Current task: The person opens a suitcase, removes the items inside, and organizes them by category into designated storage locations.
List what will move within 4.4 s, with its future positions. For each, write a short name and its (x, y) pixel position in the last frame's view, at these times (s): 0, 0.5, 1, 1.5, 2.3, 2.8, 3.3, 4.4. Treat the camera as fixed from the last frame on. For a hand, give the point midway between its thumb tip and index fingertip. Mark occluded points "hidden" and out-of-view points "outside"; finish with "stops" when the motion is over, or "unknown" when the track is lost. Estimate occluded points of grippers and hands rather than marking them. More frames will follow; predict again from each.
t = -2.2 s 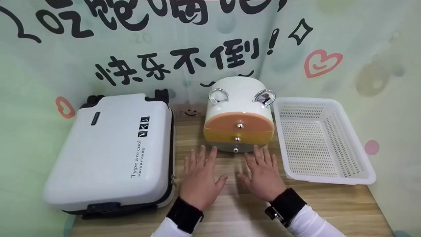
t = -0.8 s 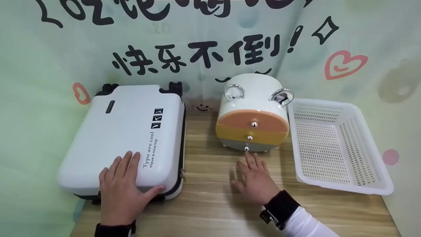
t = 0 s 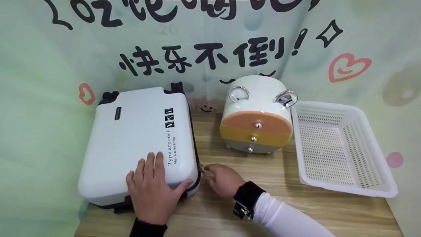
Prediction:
small white wheeled suitcase: (142, 145) (141, 145) (142, 145) (142, 147) (145, 148) (145, 147) (145, 147) (156, 149)
left hand: (174, 163) (169, 164) (171, 164) (174, 164) (176, 164) (143, 162) (138, 168) (163, 182)
right hand: (204, 169) (201, 171) (204, 169) (207, 173) (212, 188) (204, 183) (203, 182) (224, 163)

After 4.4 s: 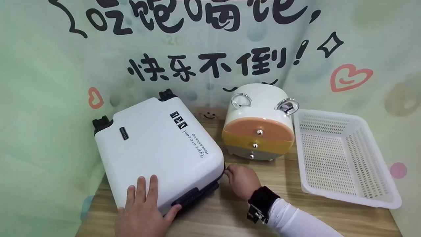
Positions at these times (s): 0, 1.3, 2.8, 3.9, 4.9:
small white wheeled suitcase: (160, 153) (162, 152) (153, 153) (152, 150) (155, 144)
left hand: (166, 186) (171, 180) (178, 185) (177, 172) (171, 161)
right hand: (225, 169) (229, 175) (219, 147) (217, 159) (215, 163)

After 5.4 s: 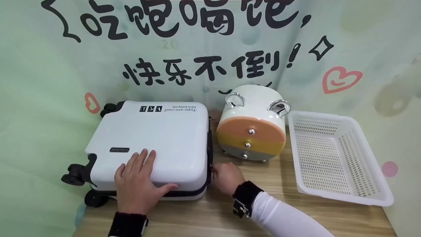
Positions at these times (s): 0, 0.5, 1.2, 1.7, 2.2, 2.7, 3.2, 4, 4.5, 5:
left hand: (165, 163) (168, 160) (156, 160) (156, 161) (157, 161) (157, 161) (159, 160) (155, 162) (148, 164) (152, 162)
right hand: (212, 168) (215, 170) (216, 170) (217, 174) (217, 178) (216, 178) (217, 175) (215, 171) (216, 165) (214, 163)

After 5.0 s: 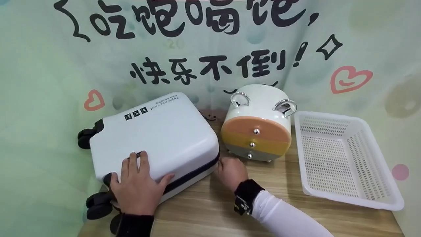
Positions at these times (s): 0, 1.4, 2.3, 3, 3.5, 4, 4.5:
left hand: (157, 159) (158, 165) (173, 167) (161, 172) (160, 172) (171, 170) (166, 173)
right hand: (218, 162) (208, 162) (208, 159) (211, 152) (210, 155) (210, 158) (211, 155)

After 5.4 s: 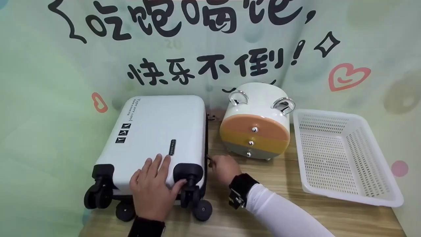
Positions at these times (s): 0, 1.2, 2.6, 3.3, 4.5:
left hand: (175, 163) (166, 167) (161, 165) (162, 163) (147, 173)
right hand: (211, 159) (213, 162) (219, 171) (215, 173) (217, 164)

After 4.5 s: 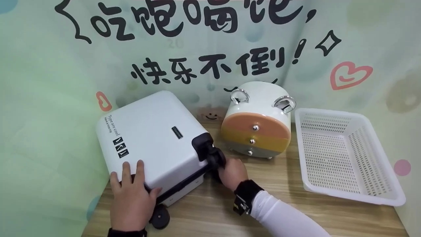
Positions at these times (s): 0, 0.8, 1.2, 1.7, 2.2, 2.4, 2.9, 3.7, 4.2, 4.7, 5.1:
small white wheeled suitcase: (154, 145) (151, 145) (150, 145) (148, 147) (147, 146) (147, 146) (147, 145) (144, 147) (143, 147) (142, 148) (140, 149)
left hand: (149, 170) (157, 171) (157, 170) (160, 172) (161, 168) (160, 168) (160, 167) (165, 165) (163, 177) (162, 177) (165, 175)
right hand: (218, 162) (219, 157) (212, 157) (213, 152) (214, 153) (213, 152) (208, 157) (204, 157) (205, 156) (203, 157) (203, 159)

